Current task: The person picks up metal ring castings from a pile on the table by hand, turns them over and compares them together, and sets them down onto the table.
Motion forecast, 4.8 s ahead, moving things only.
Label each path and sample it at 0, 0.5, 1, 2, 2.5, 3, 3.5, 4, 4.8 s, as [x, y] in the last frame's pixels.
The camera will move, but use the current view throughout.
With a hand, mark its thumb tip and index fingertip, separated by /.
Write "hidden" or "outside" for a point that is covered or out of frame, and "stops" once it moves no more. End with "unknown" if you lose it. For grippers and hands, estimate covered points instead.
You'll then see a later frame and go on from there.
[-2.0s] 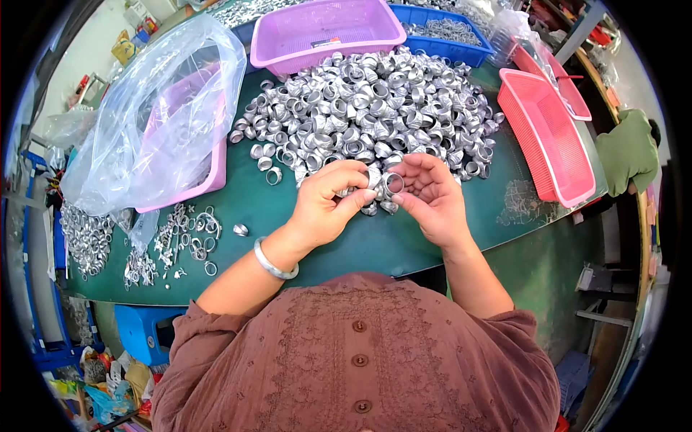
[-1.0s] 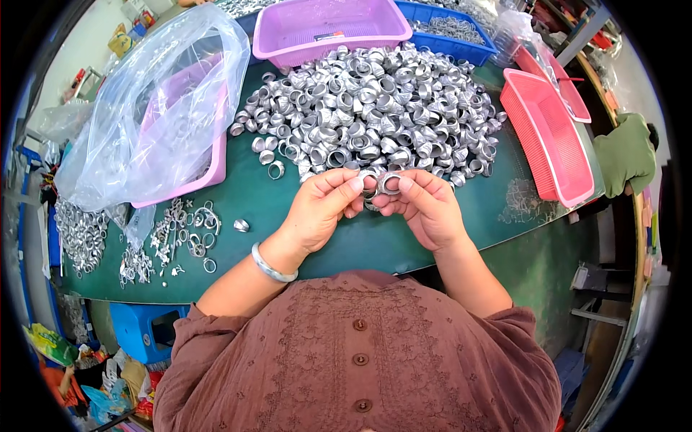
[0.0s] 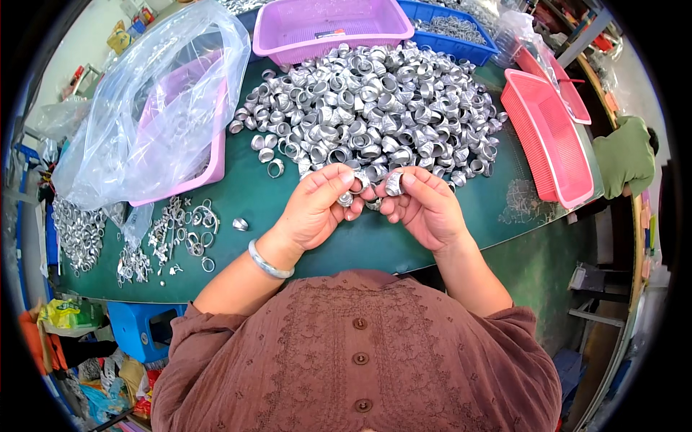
silver ring casting: [358, 183] [359, 183] [352, 188] [359, 179] [362, 177] [358, 176] [357, 182] [357, 191] [369, 195]
silver ring casting: [345, 199] [348, 202] [338, 209] [341, 196] [343, 193] [342, 194] [333, 187] [337, 197] [352, 205]
silver ring casting: [394, 184] [391, 189] [387, 193] [388, 187] [390, 182] [388, 183] [381, 187] [380, 190] hidden
left hand: [345, 172]/[354, 183] [340, 169]/[356, 184] [339, 178]/[352, 191] [340, 176]/[356, 180] [340, 169]/[359, 177] [340, 169]/[358, 178] [359, 196]/[341, 145] [361, 203]/[363, 155] [360, 205]/[368, 175]
right hand: [411, 174]/[395, 175] [401, 179]/[385, 179] [394, 181]/[382, 184] [406, 177]/[394, 174] [411, 175]/[396, 172] [408, 174]/[397, 172] [387, 203]/[397, 165] [383, 205]/[397, 165] [380, 210]/[390, 161]

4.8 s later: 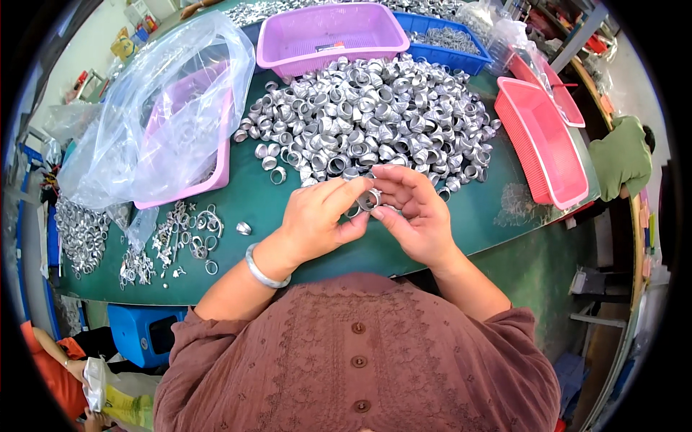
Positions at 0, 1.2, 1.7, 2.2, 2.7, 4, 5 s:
silver ring casting: [368, 200] hidden [347, 183] [345, 187] [346, 183] [336, 207] [232, 251]
silver ring casting: hidden [372, 127] [370, 175] [374, 181] [376, 185] [380, 190] [377, 195]
left hand: [359, 210]/[367, 181] [356, 155]/[358, 146] [364, 193]/[363, 161] [360, 201]/[354, 170] [356, 200]/[358, 171] [358, 221]/[345, 191] [245, 253]/[230, 229]
right hand: [378, 213]/[386, 167] [384, 124]/[383, 118] [376, 190]/[371, 156] [381, 193]/[376, 168] [384, 196]/[378, 172] [390, 196]/[382, 178] [386, 199]/[377, 183]

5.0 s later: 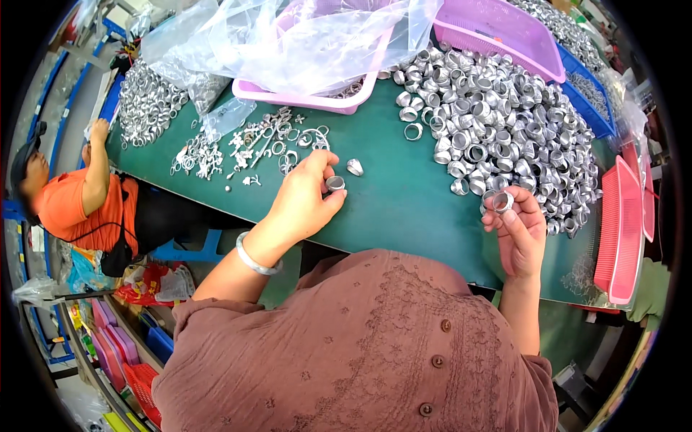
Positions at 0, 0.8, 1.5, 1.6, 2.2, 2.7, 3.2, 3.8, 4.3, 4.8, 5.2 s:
silver ring casting: [335, 184] [352, 178] stops
silver ring casting: [502, 202] [497, 204] [486, 204] [484, 204] [475, 190] [465, 188] [463, 191] [455, 189] [453, 198] [449, 195] [448, 193]
left hand: [340, 191]/[336, 160] [348, 195]/[349, 146] [488, 223]/[498, 197] [486, 222]/[494, 197] [472, 189]/[484, 188] [468, 181]/[479, 181] [492, 205]/[492, 192] [481, 204]/[486, 179] [478, 213]/[490, 180] [472, 208]/[485, 176] [473, 210]/[485, 172]
right hand: [509, 210]/[505, 190] [505, 213]/[501, 193] [500, 204]/[486, 196] [501, 205]/[485, 195] [513, 197]/[520, 181] [509, 173]/[514, 165] [497, 190]/[502, 184] [498, 206]/[499, 185] [485, 208]/[490, 201] [514, 192]/[522, 176] [518, 195]/[521, 186]

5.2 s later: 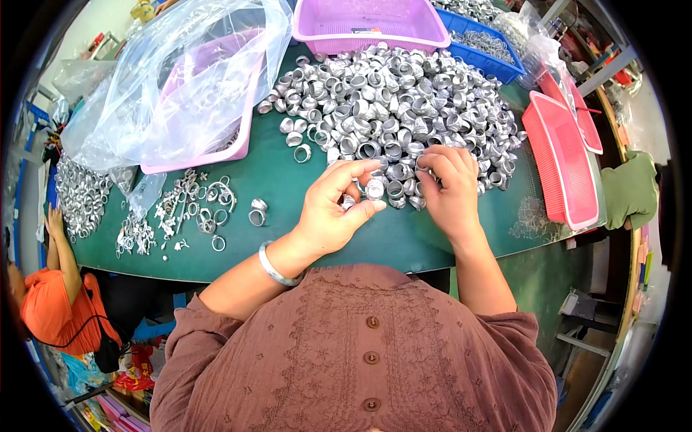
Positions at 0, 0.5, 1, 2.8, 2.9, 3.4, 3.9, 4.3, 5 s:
left hand: [378, 207]/[378, 167] [375, 205]/[381, 175] [369, 202]/[384, 179] [376, 194]/[383, 172] [372, 191]/[380, 171] [369, 189]/[379, 171] [369, 188]/[384, 170] [376, 199]/[387, 168] [366, 188]/[377, 165]
right hand: [426, 173]/[425, 164] [413, 187]/[407, 175] [381, 203]/[383, 200] [388, 189]/[384, 190] [385, 188]/[379, 189] [385, 193]/[377, 191] [388, 194]/[389, 183] [383, 198]/[390, 188] [416, 192]/[400, 169]

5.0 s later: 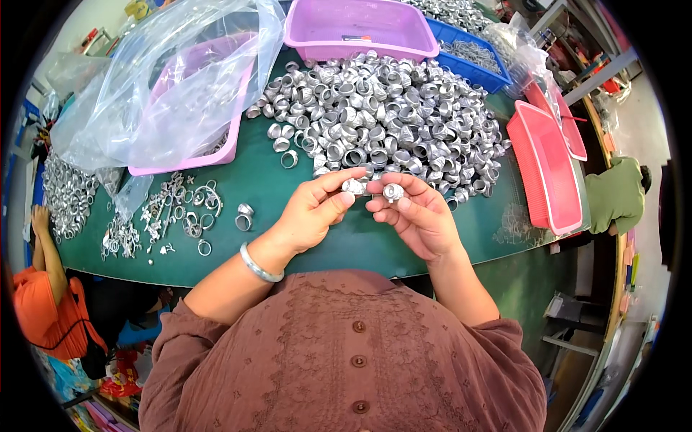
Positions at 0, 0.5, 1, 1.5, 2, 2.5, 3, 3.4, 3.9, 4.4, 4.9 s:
silver ring casting: hidden hidden [333, 217] [330, 221] [324, 213] [322, 206] hidden hidden hidden hidden hidden
silver ring casting: [353, 187] [352, 188] [344, 193] [340, 197] [337, 201] [335, 192] [329, 196] [334, 197] [340, 198] [341, 204] [340, 204]
silver ring casting: [393, 193] [394, 195] [388, 188] [363, 194] [353, 185] [349, 184] [336, 182] hidden hidden hidden hidden
silver ring casting: hidden hidden hidden hidden hidden hidden [372, 180] [364, 191] [363, 193] [367, 199] [364, 199]
left hand: [352, 194]/[363, 172] [353, 195]/[363, 178] [351, 190]/[362, 182] [353, 191]/[363, 191] [338, 179]/[357, 188] [336, 177]/[349, 176] [335, 180]/[346, 168] [353, 197]/[361, 187] [359, 203]/[365, 180] [362, 211]/[367, 185] [362, 212]/[367, 188]
right hand: [401, 198]/[385, 176] [408, 199]/[387, 181] [397, 186]/[381, 171] [373, 206]/[362, 179] [390, 197]/[381, 177] [385, 191]/[389, 179] [378, 187]/[383, 181] [376, 193]/[373, 185] [372, 203]/[374, 190] [369, 210]/[374, 183] [372, 208]/[374, 180]

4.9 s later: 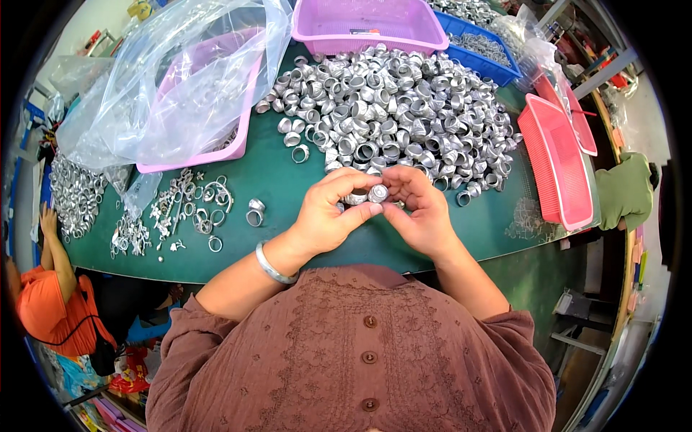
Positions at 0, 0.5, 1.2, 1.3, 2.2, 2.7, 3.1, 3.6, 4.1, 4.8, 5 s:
silver ring casting: [377, 193] [364, 181] [349, 198] [347, 198] [348, 210] [348, 207] [345, 205] [338, 193] [338, 193] [342, 207] [340, 205]
silver ring casting: hidden hidden hidden hidden [363, 199] [365, 194] [388, 185] [406, 167] [407, 169] hidden hidden
left hand: [376, 207]/[380, 183] [367, 192]/[367, 176] [374, 205]/[368, 184] [373, 205]/[367, 185] [366, 205]/[369, 184] [370, 205]/[374, 179] [376, 208]/[377, 178] [365, 190]/[370, 185] [366, 192]/[370, 186] [357, 179]/[366, 188] [353, 177]/[360, 186]
right hand: [385, 202]/[388, 174] [401, 151]/[405, 141] [405, 148]/[404, 149] [405, 149]/[404, 149] [374, 195]/[370, 186] [384, 191]/[373, 183] [402, 183]/[393, 176] [420, 171]/[417, 157] [417, 176]/[416, 158] [490, 23]/[492, 20] [485, 51]/[484, 46]

